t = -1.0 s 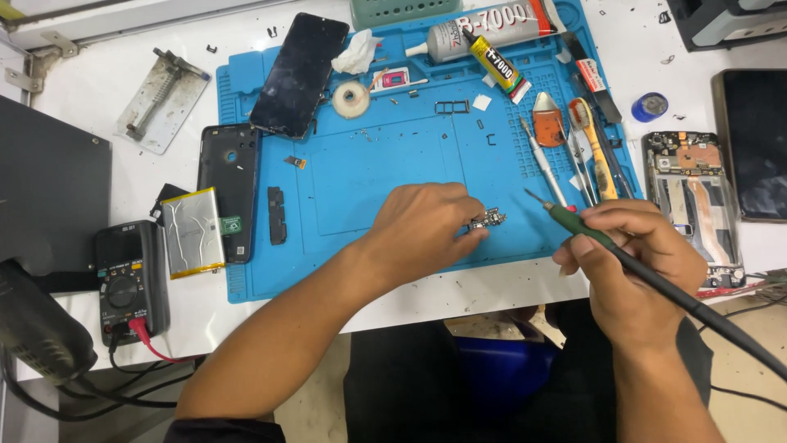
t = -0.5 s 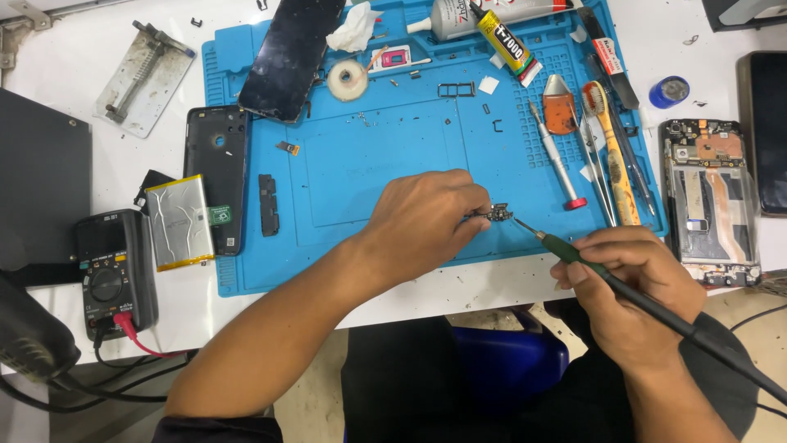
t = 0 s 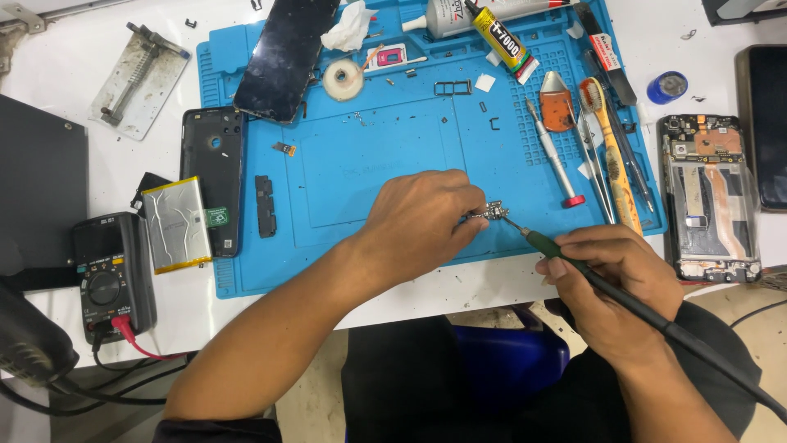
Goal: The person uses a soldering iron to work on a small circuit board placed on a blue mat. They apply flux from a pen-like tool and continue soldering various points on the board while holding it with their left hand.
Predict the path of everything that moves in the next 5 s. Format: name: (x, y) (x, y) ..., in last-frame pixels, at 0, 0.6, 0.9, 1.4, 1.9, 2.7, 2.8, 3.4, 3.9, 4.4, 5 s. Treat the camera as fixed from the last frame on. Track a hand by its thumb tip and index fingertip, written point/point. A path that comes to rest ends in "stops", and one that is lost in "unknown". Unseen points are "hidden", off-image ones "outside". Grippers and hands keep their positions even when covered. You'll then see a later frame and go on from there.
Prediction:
left hand: (483, 220)/(469, 224) (484, 220)/(468, 225) (483, 221)/(467, 226) (483, 219)/(464, 226) (482, 219)/(473, 219) (483, 221)/(469, 215) (485, 230)/(470, 216) (483, 219)/(461, 226) (481, 208)/(474, 208) (485, 208)/(475, 203) (487, 209)/(480, 205)

